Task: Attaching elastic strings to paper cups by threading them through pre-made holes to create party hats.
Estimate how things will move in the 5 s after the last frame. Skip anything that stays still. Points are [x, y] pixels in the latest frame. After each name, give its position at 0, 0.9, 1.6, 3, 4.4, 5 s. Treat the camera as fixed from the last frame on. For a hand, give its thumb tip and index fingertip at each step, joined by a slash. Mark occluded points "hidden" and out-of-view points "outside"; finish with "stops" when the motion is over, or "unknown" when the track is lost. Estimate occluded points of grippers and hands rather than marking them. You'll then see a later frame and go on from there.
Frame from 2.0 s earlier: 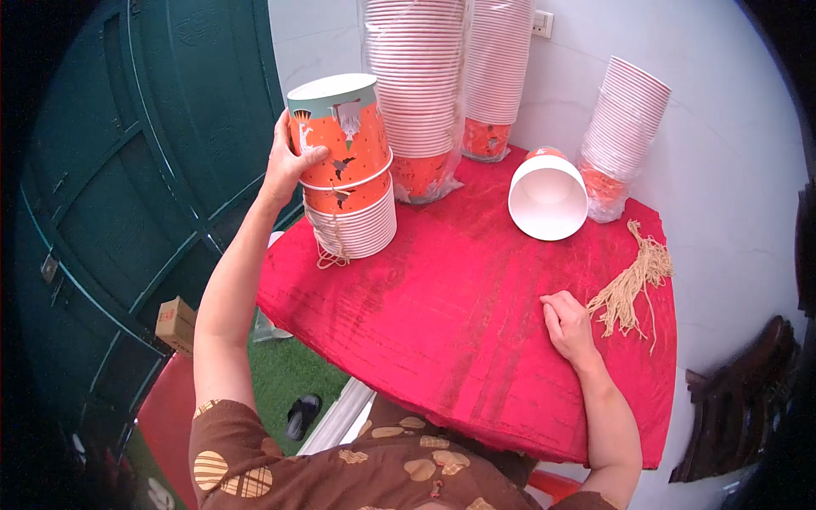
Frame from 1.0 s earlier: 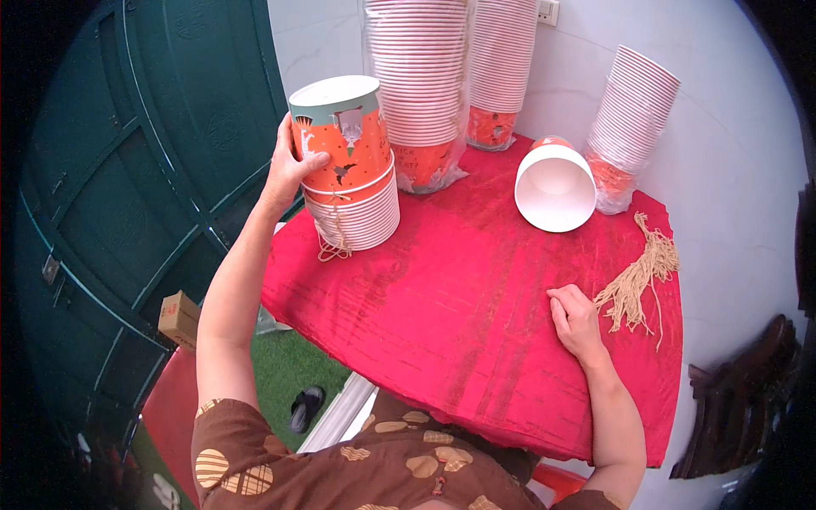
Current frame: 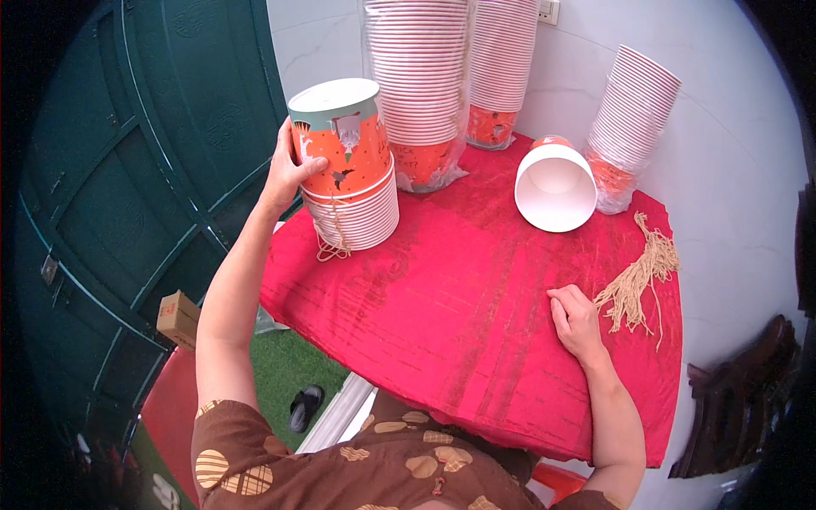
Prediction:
orange printed paper cup: [556, 187] [556, 187] [556, 187] [544, 191] [540, 239] [516, 218]
left hand: [328, 161]/[299, 114] [329, 170]/[299, 122] [474, 222]/[475, 211] [541, 154]/[545, 148] [492, 236]/[497, 191] [488, 235]/[492, 220]
right hand: [557, 300]/[553, 295] [556, 301]/[554, 296] [544, 300]/[545, 296] [538, 299]/[539, 301] [579, 287]/[576, 266] [609, 278]/[611, 278]

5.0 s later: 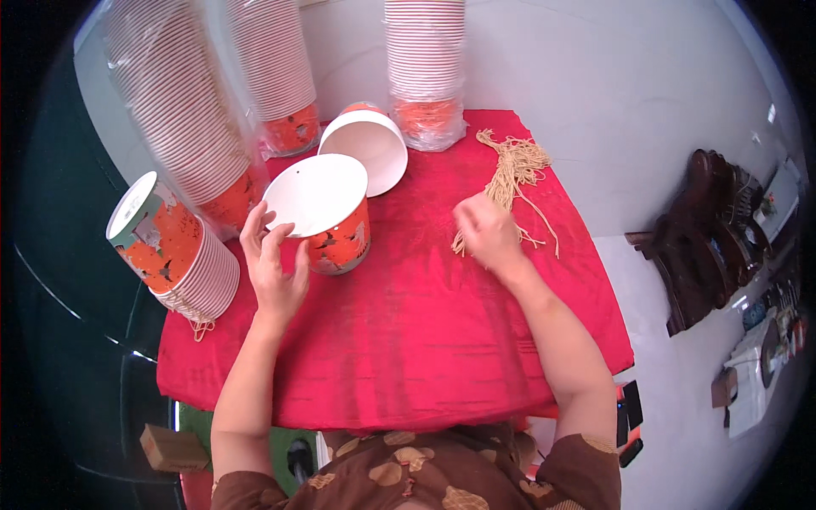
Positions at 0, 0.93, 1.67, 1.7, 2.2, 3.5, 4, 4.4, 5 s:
orange printed paper cup: [320, 213] [320, 210] [320, 210] [320, 210] [320, 210] [320, 210] [314, 213] [344, 220] [350, 220]
tan elastic string: [543, 219] [541, 218] [464, 289] [461, 292] [432, 291] [455, 270] stops
left hand: [302, 244]/[292, 231] [338, 282]/[343, 272] [348, 284]/[352, 276] [350, 284]/[354, 276] [356, 280]/[361, 269] [330, 267]/[329, 266] [315, 254]/[306, 242] [341, 273]/[333, 262] [348, 279]/[342, 266]
right hand: [461, 214]/[464, 213] [560, 259]/[568, 260] [438, 345]/[437, 337] [423, 354]/[423, 346] [405, 275]/[398, 267] [398, 294]/[402, 297] [403, 288]/[415, 298] [398, 295]/[414, 307] [397, 295]/[414, 306]

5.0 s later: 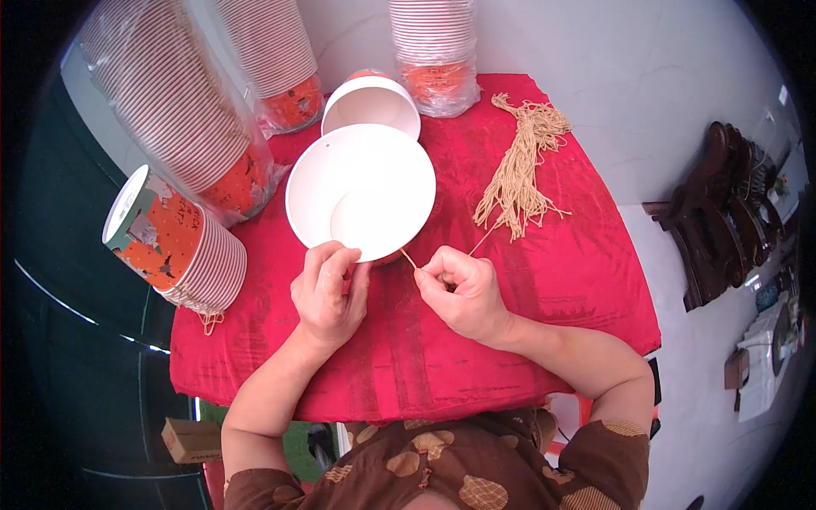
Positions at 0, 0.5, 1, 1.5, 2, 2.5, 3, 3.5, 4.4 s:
orange printed paper cup: [361, 195] [371, 197] [388, 191] [356, 228] [347, 240] stops
tan elastic string: [474, 249] [474, 248] [482, 240] [477, 246] [470, 252] [482, 237] [479, 241] [475, 260] [419, 359]
left hand: [362, 260]/[354, 248] [370, 268]/[365, 257] [387, 275]/[388, 264] [386, 280]/[388, 265] [388, 286]/[386, 267] [391, 281]/[386, 277] [398, 280]/[392, 285] [401, 288]/[402, 280] [405, 281]/[399, 280]
right hand: [417, 276]/[436, 288] [417, 271]/[429, 281] [431, 243]/[429, 268] [416, 261]/[417, 279] [410, 271]/[410, 291] [415, 252]/[427, 256] [417, 253]/[434, 263] [413, 299]/[423, 299] [422, 270]/[413, 256]

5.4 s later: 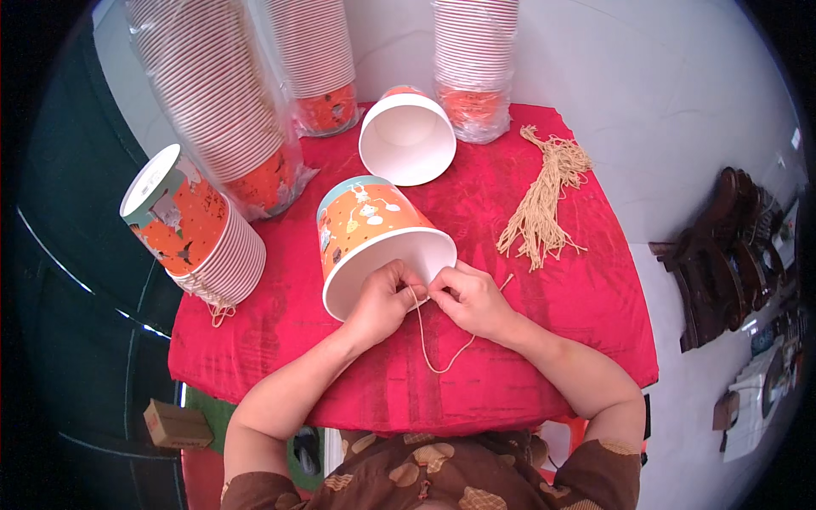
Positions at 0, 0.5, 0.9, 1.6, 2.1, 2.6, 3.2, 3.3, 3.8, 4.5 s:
tan elastic string: [437, 371] [439, 371] [438, 370] [437, 370] [437, 368] [438, 363] [443, 347] [442, 348] [442, 346] [430, 322]
right hand: [435, 292]/[438, 287] [435, 290]/[432, 284] [437, 284]/[432, 275] [439, 281]/[430, 268] [436, 292]/[436, 287] [439, 315]/[444, 310] [446, 299]/[444, 294] [445, 298]/[442, 293] [443, 295]/[446, 293] [429, 325]/[441, 311]

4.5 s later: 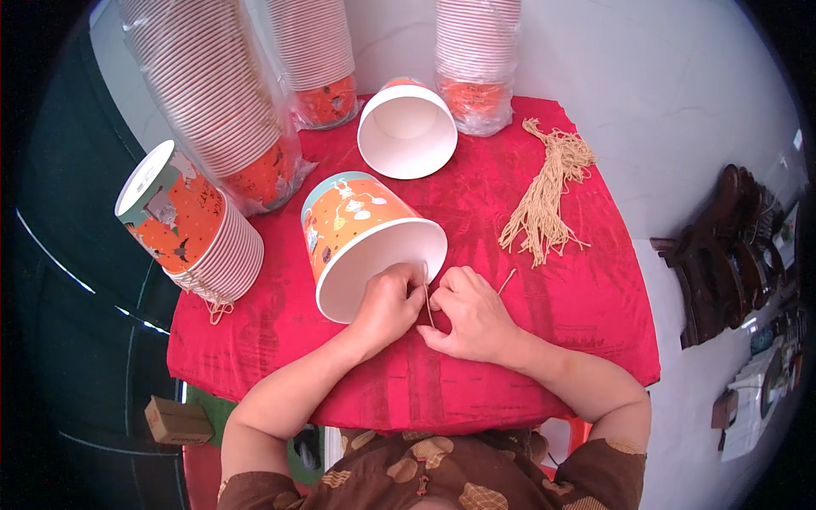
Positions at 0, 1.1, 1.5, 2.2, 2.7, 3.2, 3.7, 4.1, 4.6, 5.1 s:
tan elastic string: [431, 319] [440, 288] [446, 283] [482, 258] stops
left hand: [418, 289]/[417, 287] [423, 283]/[417, 286] [421, 278]/[419, 285] [421, 279]/[419, 289] [421, 271]/[420, 283] [419, 272]/[420, 280] [418, 275]/[420, 277] [411, 278]/[418, 276] [417, 288]/[412, 287] [414, 289]/[410, 287]
right hand: [430, 322]/[443, 308] [436, 289]/[435, 270] [464, 276]/[460, 275] [523, 222]/[522, 208] [435, 292]/[439, 274] [433, 286]/[434, 275] [430, 284]/[433, 277] [433, 280]/[438, 280] [431, 279]/[435, 275] [428, 286]/[431, 283]

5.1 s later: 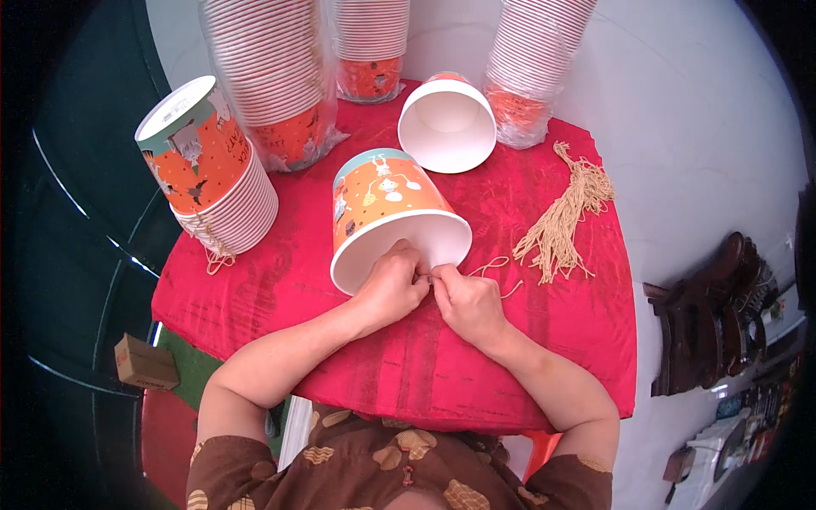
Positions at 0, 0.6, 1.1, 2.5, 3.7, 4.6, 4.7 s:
orange printed paper cup: [395, 219] [401, 219] [396, 219] [387, 218] [393, 218] [450, 220] [451, 219]
tan elastic string: [493, 264] [489, 263] [486, 265] [483, 267] [492, 261] [494, 297] [492, 297]
left hand: [423, 280]/[418, 277] [422, 279]/[416, 278] [422, 281]/[415, 280] [409, 269]/[403, 269] [416, 283]/[410, 280] [429, 284]/[389, 289] [406, 264]/[385, 277]
right hand: [437, 280]/[440, 277] [436, 277]/[435, 278] [436, 282]/[439, 281] [439, 297]/[442, 294] [440, 267]/[445, 273] [524, 237]/[525, 224] [519, 238]/[520, 225]

